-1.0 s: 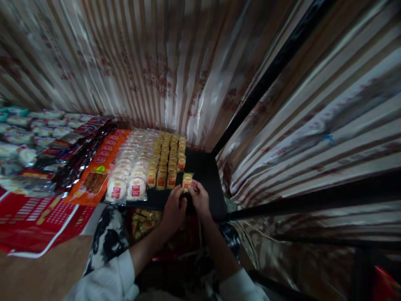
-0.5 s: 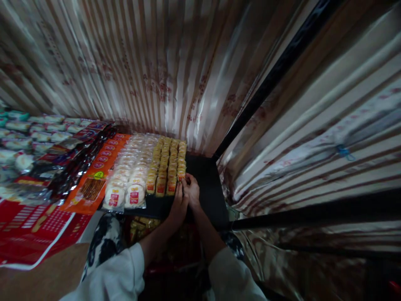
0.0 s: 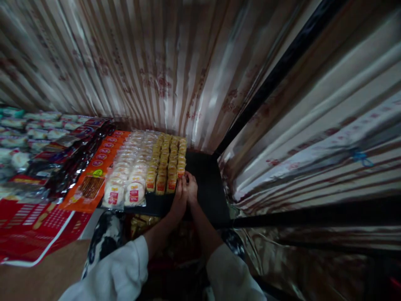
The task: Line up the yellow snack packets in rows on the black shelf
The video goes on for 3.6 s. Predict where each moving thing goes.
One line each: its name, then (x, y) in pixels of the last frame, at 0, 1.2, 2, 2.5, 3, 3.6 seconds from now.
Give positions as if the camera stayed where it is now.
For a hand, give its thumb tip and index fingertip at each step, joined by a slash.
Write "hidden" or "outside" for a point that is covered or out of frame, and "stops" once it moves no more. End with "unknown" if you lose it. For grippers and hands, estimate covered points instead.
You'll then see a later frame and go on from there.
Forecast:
yellow snack packet: hidden hidden (162, 237) (164, 225) (180, 209) (182, 179)
right hand: (184, 176)/(183, 173) (166, 242)/(162, 234) (172, 239)/(170, 235) (179, 235)/(174, 230) (185, 219)/(183, 209) (186, 184)/(186, 179)

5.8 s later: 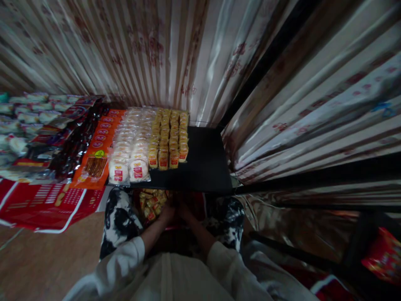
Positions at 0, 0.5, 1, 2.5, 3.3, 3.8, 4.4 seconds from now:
yellow snack packet: hidden hidden (178, 202) (182, 188) (187, 164) (184, 159) (184, 158)

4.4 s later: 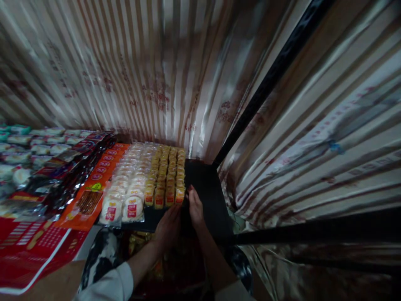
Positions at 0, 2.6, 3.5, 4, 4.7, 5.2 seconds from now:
right hand: (190, 192)/(187, 186) (193, 161)/(183, 160) (191, 157)/(182, 157) (189, 154)/(180, 152) (188, 162)/(181, 158) (195, 175)/(188, 168)

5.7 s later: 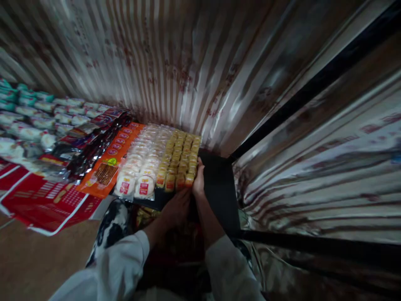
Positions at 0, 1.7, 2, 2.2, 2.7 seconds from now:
yellow snack packet: hidden hidden (157, 227) (158, 228) (166, 214)
left hand: (189, 208)/(193, 198) (155, 226)/(159, 220) (152, 227)/(156, 221) (155, 222)/(159, 219) (165, 213)/(167, 217)
right hand: (203, 168)/(198, 158) (166, 227)/(164, 221) (167, 231)/(166, 223) (168, 235)/(165, 223) (178, 224)/(177, 215)

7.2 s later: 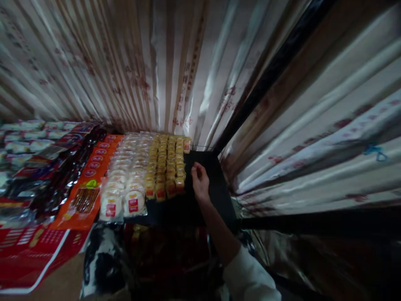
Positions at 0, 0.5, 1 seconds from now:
right hand: (195, 168)/(196, 163) (158, 250)/(152, 245) (150, 239)/(144, 233)

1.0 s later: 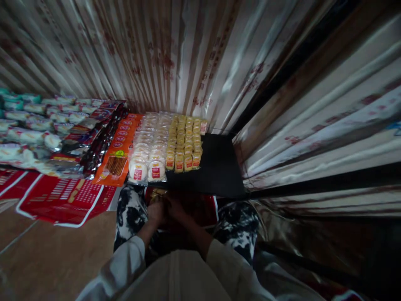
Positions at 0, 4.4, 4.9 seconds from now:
left hand: (160, 204)/(162, 202) (206, 212)/(208, 201) (163, 203)/(163, 199)
right hand: (167, 203)/(161, 199) (203, 202)/(196, 195) (158, 205)/(153, 203)

